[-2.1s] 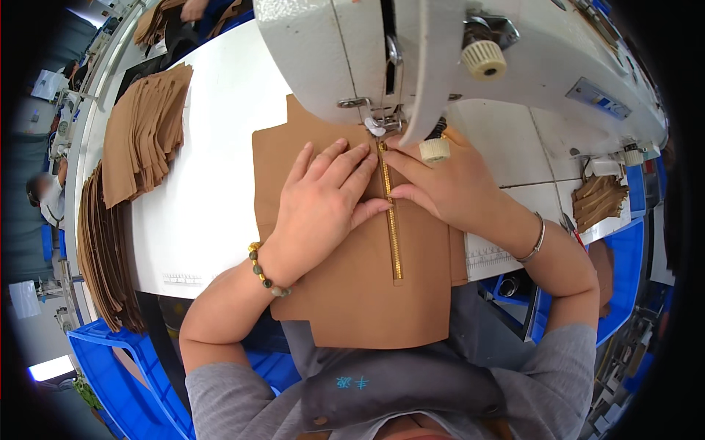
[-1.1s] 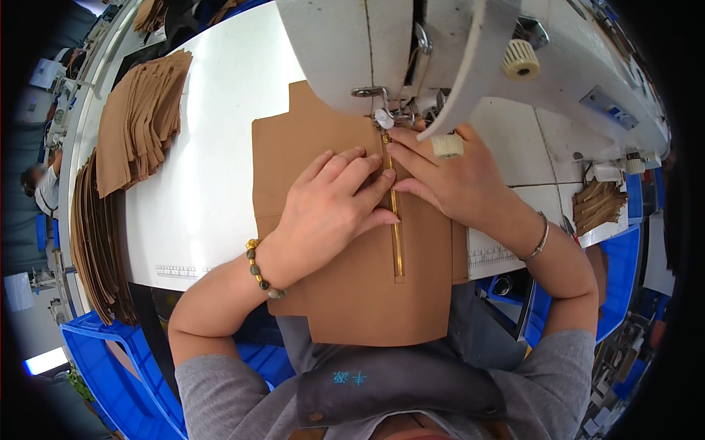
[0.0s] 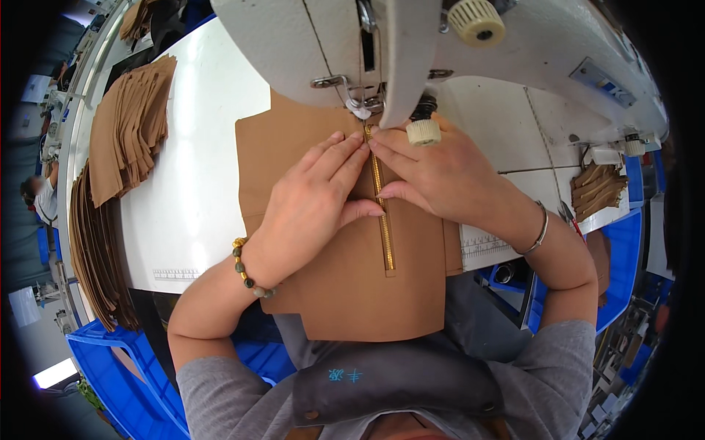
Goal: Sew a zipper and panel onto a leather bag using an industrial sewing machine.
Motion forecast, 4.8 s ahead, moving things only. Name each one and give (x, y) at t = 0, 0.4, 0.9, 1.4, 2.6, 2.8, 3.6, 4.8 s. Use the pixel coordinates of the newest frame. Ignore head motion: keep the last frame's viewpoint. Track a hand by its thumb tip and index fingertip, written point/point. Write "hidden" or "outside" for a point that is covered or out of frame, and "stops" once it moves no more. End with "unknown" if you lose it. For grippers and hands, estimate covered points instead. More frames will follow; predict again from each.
brown leather bag panel with gold zipper: (352, 225) (350, 217) (348, 212) (349, 204) (341, 183) (340, 175) (345, 188) (344, 190)
left hand: (375, 214)/(363, 147) (373, 203)/(360, 141) (371, 195)/(358, 132) (371, 187)/(358, 129) (346, 232)/(331, 245) (337, 226)/(331, 239) (366, 290)/(385, 253) (400, 328)/(386, 259)
right hand: (384, 194)/(384, 157) (380, 187)/(383, 149) (381, 181)/(384, 144) (381, 174)/(381, 138) (418, 261)/(420, 254) (397, 260)/(395, 248) (407, 281)/(398, 259) (458, 254)/(460, 245)

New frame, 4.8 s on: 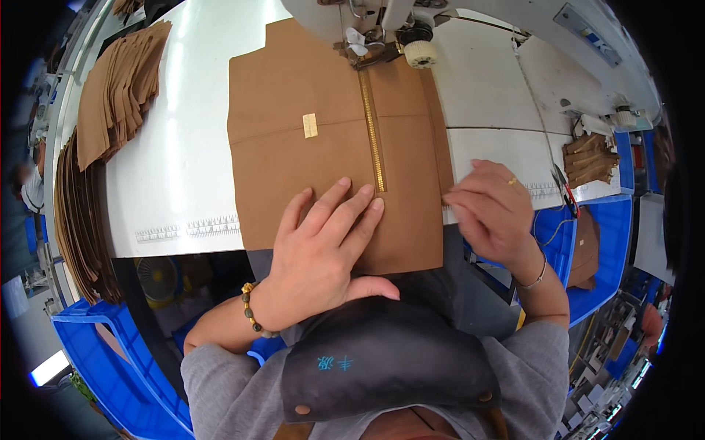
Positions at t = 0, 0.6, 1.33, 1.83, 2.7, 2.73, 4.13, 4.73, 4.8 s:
brown leather bag panel with gold zipper: (336, 136) (340, 137) (334, 127) (335, 101) (334, 94) (334, 94) (314, 64) stops
left hand: (394, 285)/(378, 208) (376, 216)/(364, 134) (374, 200)/(365, 113) (370, 165)/(356, 84) (369, 194)/(363, 133) (370, 193)/(363, 133) (367, 149)/(356, 90) (367, 143)/(355, 86) (367, 143)/(354, 87)
right hand: (453, 205)/(455, 194) (402, 221)/(393, 202) (392, 180)/(382, 120) (382, 153)/(374, 99) (395, 170)/(381, 139) (394, 168)/(380, 137) (384, 126)/(383, 102) (390, 114)/(392, 97) (396, 112)/(394, 97)

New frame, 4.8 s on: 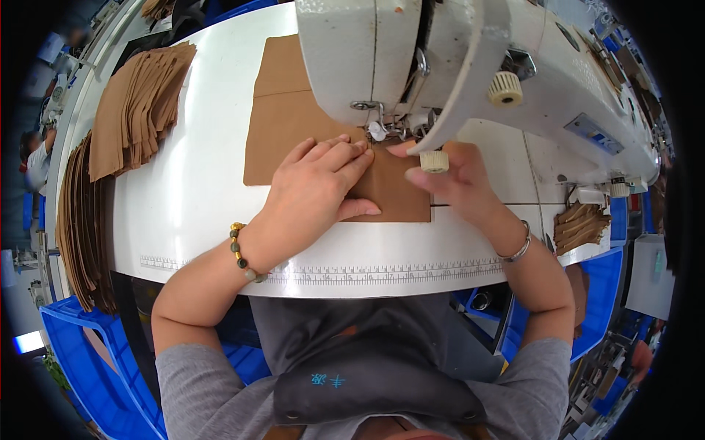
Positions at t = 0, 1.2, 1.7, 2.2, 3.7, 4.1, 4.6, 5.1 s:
brown leather bag panel with gold zipper: (328, 123) (327, 122) (330, 121) (320, 112) (337, 135) (439, 161) stops
left hand: (372, 210)/(366, 154) (372, 201)/(370, 148) (372, 200)/(368, 147) (379, 200)/(371, 146) (426, 206)/(426, 156) (348, 217)/(377, 190) (380, 212)/(391, 182) (404, 192)/(410, 153)
right hand: (402, 186)/(402, 169) (389, 184)/(396, 159) (386, 183)/(391, 153) (660, 152)/(655, 149) (645, 180)/(643, 170) (646, 183)/(642, 173) unknown

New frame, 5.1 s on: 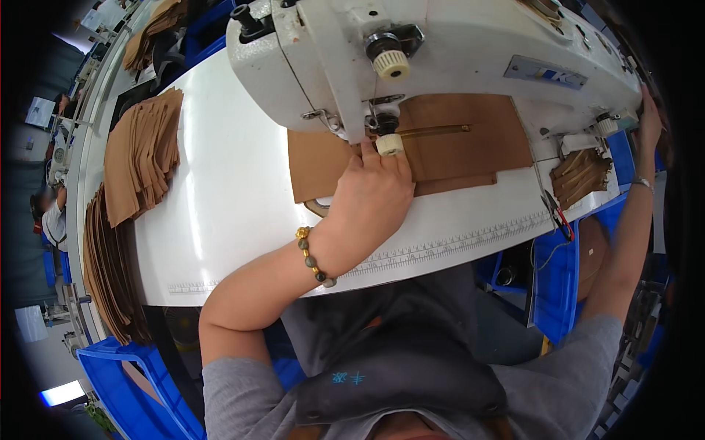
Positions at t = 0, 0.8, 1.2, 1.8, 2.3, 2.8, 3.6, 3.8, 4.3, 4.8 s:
brown leather bag panel with gold zipper: (419, 141) (446, 144) (448, 150) (404, 146) (392, 143) (380, 140) (368, 132) (368, 133) stops
left hand: (394, 182)/(391, 145) (387, 168)/(409, 137) (372, 191)/(401, 157) (316, 174)/(347, 154) (335, 183)/(355, 155) (232, 189)/(241, 166) (324, 115)/(329, 99) (325, 118)/(328, 102) (323, 118)/(325, 100) (328, 192)/(327, 159)

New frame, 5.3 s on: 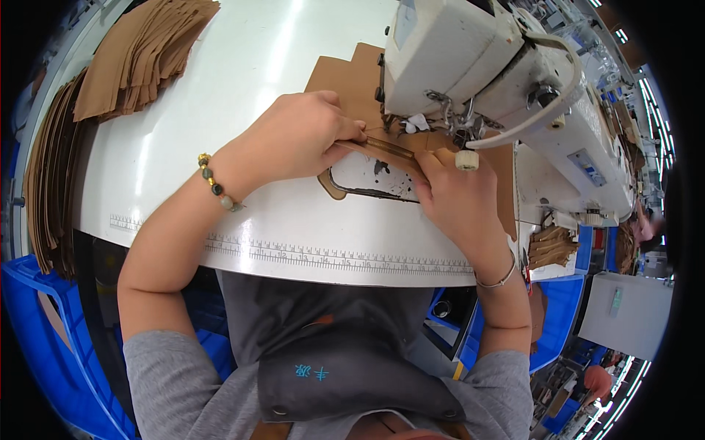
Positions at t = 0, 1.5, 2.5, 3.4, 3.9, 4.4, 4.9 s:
brown leather bag panel with gold zipper: (405, 139) (408, 141) (415, 146) (420, 147) (416, 149) (420, 144) (417, 140)
left hand: (344, 149)/(358, 134) (345, 153)/(359, 132) (334, 162)/(358, 141) (370, 175)/(381, 142) (378, 173)/(385, 142) (380, 172)/(384, 142) (383, 175)/(384, 144)
right hand: (414, 174)/(423, 161) (373, 178)/(369, 149) (392, 228)/(383, 214) (433, 195)/(440, 156) (642, 201)/(642, 198) (642, 202)/(639, 205) (633, 216)/(630, 209)

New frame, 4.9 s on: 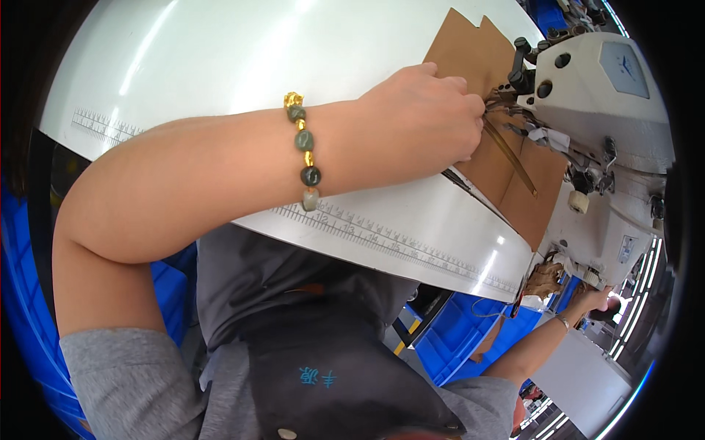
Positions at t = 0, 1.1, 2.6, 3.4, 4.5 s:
brown leather bag panel with gold zipper: (501, 137) (505, 145) (504, 153) (507, 155) (443, 224)
left hand: (450, 155)/(461, 122) (449, 150)/(468, 123) (443, 136)/(454, 113) (447, 129)/(458, 109) (418, 176)/(454, 119)
right hand: (608, 286)/(607, 278) (608, 294)/(612, 286) (454, 153)/(474, 134) (458, 155)/(477, 138) (428, 180)/(462, 141)

